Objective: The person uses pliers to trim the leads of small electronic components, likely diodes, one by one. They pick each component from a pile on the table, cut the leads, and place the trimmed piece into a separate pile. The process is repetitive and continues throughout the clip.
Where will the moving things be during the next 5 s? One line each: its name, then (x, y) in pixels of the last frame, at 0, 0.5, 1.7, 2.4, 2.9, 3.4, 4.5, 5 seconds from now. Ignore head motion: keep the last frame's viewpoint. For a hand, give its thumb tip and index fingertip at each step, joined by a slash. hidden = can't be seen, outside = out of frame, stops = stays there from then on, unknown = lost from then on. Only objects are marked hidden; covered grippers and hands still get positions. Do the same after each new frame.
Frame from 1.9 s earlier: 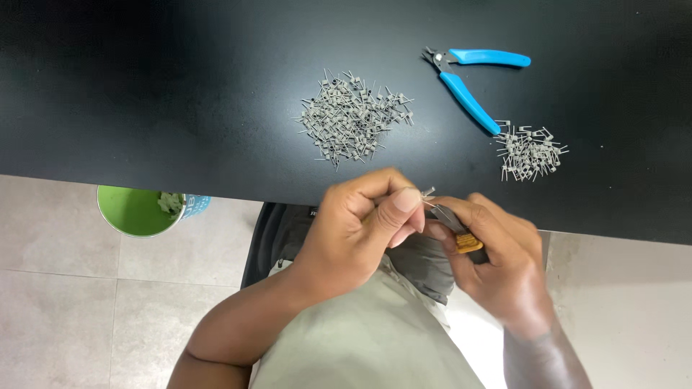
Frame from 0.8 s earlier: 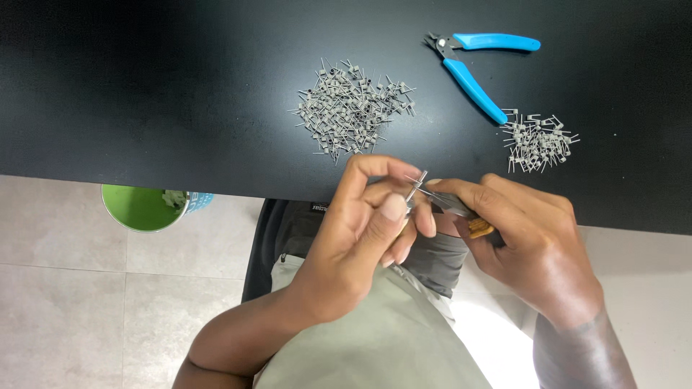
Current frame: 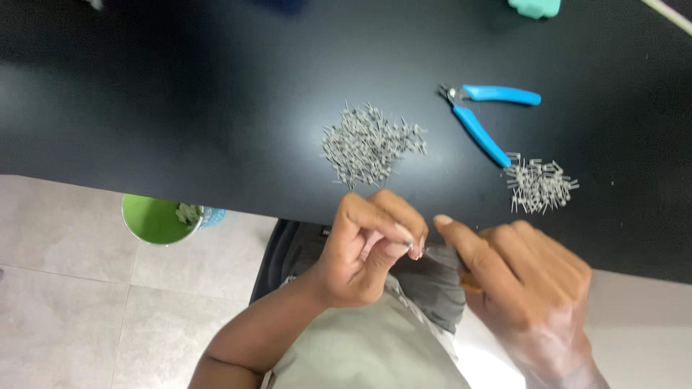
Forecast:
yellow-handled long-nose pliers: (467, 276) (439, 282) (451, 261) (447, 262) (448, 263) (453, 300) (427, 311) (423, 311)
wooden-handled metal rod tool: (407, 247) (381, 243) hidden hidden hidden hidden hidden hidden
small metal coil with leads: (411, 246) (384, 244) (385, 269) (383, 269) (385, 272) (387, 283) (389, 286) (383, 282)
left hand: (394, 241)/(394, 235) (371, 239)/(378, 239) (371, 257)/(383, 267) (371, 259)/(381, 264) (374, 258)/(382, 269) (367, 279)/(380, 276) (374, 275)/(381, 278) (368, 275)/(377, 276)
right hand: (471, 239)/(442, 222) (465, 249)/(417, 225) (445, 240)/(409, 226) (434, 247)/(407, 225) (430, 244)/(408, 227) (464, 265)/(428, 242) (438, 271)/(404, 256) (432, 271)/(401, 257)

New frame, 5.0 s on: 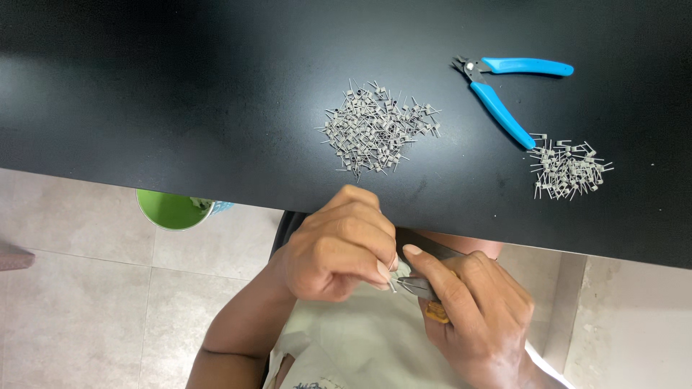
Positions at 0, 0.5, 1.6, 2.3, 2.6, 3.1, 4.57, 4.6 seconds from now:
yellow-handled long-nose pliers: (436, 309) (433, 283) (437, 277) (411, 267) (408, 267) (409, 271) (475, 186) (475, 186)
wooden-handled metal rod tool: hidden hidden (389, 206) (393, 235) (392, 237) (394, 236) (427, 207) (429, 207)
small metal coil with leads: (390, 283) (365, 291) (415, 196) (412, 227) (410, 230) (407, 231) (431, 163) (433, 162)
left hand: (374, 275)/(384, 275) (357, 275)/(360, 278) (421, 185)/(404, 213) (418, 220)/(398, 236) (415, 221)/(399, 235) (410, 225)/(394, 238) (420, 171)/(419, 175) (423, 169)/(420, 173)
right hand: (447, 265)/(412, 250) (428, 273)/(403, 252) (429, 279)/(427, 251) (410, 270)/(408, 248) (409, 271)/(409, 248) (408, 270)/(409, 254) (494, 118)/(515, 52) (497, 114)/(511, 53)

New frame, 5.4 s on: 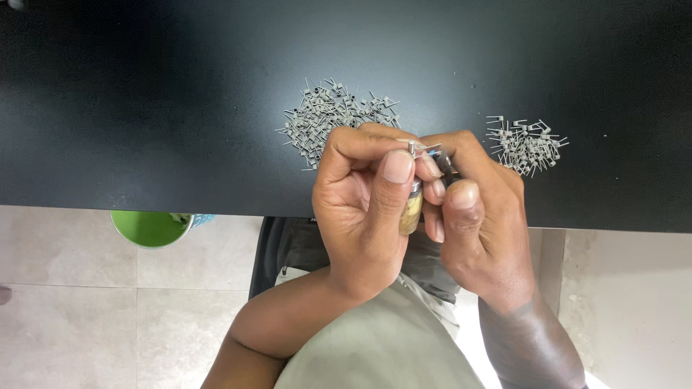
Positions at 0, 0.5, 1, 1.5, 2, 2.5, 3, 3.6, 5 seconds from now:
yellow-handled long-nose pliers: (417, 177) (417, 177) (417, 177) (417, 177) (417, 177) (417, 177) (426, 173) (417, 128) (435, 249)
blue-handled flush cutters: (448, 173) (450, 171) (457, 171) (479, 176) (678, 188) (466, 82) (451, 64) stops
wooden-handled metal rod tool: (412, 203) (416, 201) (426, 197) (436, 190) (461, 254) (479, 300) (422, 315) (409, 315) (361, 220)
small metal coil with leads: (412, 149) (417, 146) (429, 142) (444, 139) hidden hidden hidden hidden hidden
left hand: (398, 160)/(402, 162) (404, 155)/(405, 161) (419, 151)/(417, 157) (430, 147)/(429, 153) (486, 138)/(500, 160) (501, 309)/(481, 317) (450, 332)/(444, 343) (440, 331)/(437, 339) (386, 223)/(387, 203)
right hand: (469, 191)/(414, 177) (471, 196)/(423, 188) (481, 190)/(427, 185) (516, 189)/(443, 160) outside/(654, 165) (451, 100)/(464, 56) (435, 191)/(422, 152) (405, 121)/(424, 115) (437, 251)/(455, 206)

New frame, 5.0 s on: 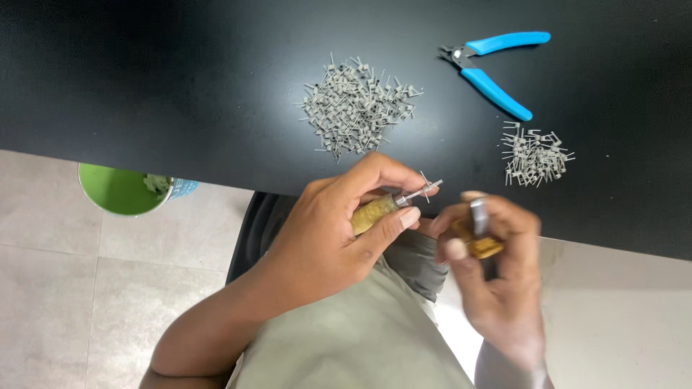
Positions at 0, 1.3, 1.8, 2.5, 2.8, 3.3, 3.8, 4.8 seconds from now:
yellow-handled long-nose pliers: (481, 243) (438, 250) (458, 262) (456, 271) (449, 272) (490, 307) (480, 271) (455, 255)
wooden-handled metal rod tool: (386, 207) (392, 204) (414, 217) (376, 231) (369, 226) (400, 347) (392, 328) (417, 215)
small metal coil with leads: (428, 186) (415, 193) (428, 209) (428, 225) (419, 221) (403, 348) (411, 315) (438, 206)
left hand: (413, 213)/(414, 193) (391, 201)/(410, 191) (406, 224)/(422, 210) (424, 219)/(405, 248) (411, 218)/(411, 237) (407, 333)/(383, 371) (406, 313)/(369, 369) (430, 208)/(432, 220)
right hand: (453, 248)/(475, 204) (412, 241)/(408, 221) (429, 249)/(424, 231) (428, 250)/(424, 235) (426, 252)/(420, 231) (476, 296)/(439, 270) (473, 278)/(442, 250) (431, 235)/(430, 218)

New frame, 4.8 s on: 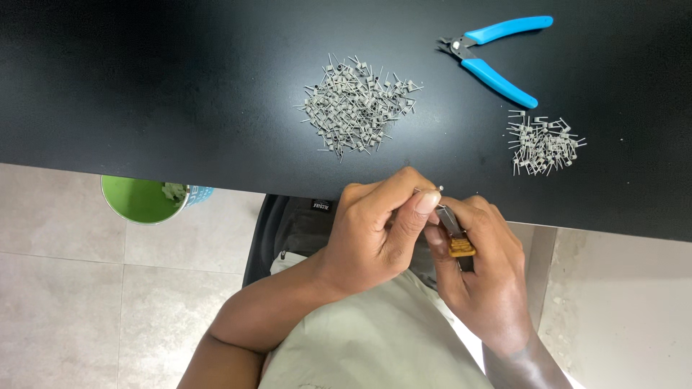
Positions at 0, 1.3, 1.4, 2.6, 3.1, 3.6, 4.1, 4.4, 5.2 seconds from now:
yellow-handled long-nose pliers: (461, 245) (477, 242) (478, 246) (478, 237) (444, 254) (452, 229) (448, 231) (442, 234) (458, 269)
wooden-handled metal rod tool: (416, 205) (410, 220) (413, 218) (409, 207) (383, 225) hidden hidden hidden hidden
small metal coil with leads: (437, 194) (426, 199) (425, 201) (413, 205) (387, 227) (377, 242) (377, 246) (375, 248) (373, 254)
left hand: (427, 197)/(433, 210) (419, 186)/(420, 234) (417, 191)/(415, 228) (397, 208)/(398, 204) (370, 218)/(385, 219) (360, 235)/(372, 238) (367, 231)/(372, 242) (362, 238)/(370, 245) (364, 247)/(372, 248)
right hand: (436, 225)/(433, 209) (467, 216)/(440, 208) (472, 221)/(440, 211) (447, 216)/(446, 191) (442, 245)/(423, 200) (446, 208)/(407, 194) (444, 207)/(404, 194) (423, 236)/(397, 196) (454, 241)/(434, 202)

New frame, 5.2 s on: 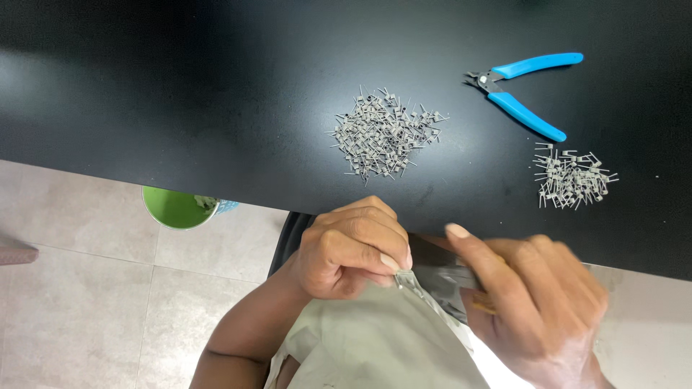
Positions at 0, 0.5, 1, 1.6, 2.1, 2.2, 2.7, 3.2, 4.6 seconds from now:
yellow-handled long-nose pliers: (479, 298) (443, 301) (438, 301) (454, 293) (462, 294) (468, 280) (466, 291) (444, 279) (436, 283)
wooden-handled metal rod tool: hidden hidden hidden (381, 304) (387, 311) (396, 292) (389, 223) (408, 240) (398, 241)
small metal coil with leads: (396, 277) (396, 278) (395, 275) (382, 302) (387, 310) (396, 290) (419, 213) (424, 235) (410, 238)
left hand: (387, 269)/(395, 270) (374, 272)/(387, 274) (380, 265)/(386, 269) (375, 288)/(377, 289) (382, 292)/(387, 297) (386, 271)/(388, 281) (428, 204)/(405, 230) (429, 227)/(410, 242) (415, 232)/(396, 243)
right hand: (477, 270)/(458, 230) (459, 270)/(421, 242) (451, 263)/(416, 245) (450, 261)/(422, 257) (453, 258)/(431, 263) (454, 258)/(431, 246) (437, 288)/(431, 262) (419, 277)/(420, 253) (415, 274)/(412, 258)

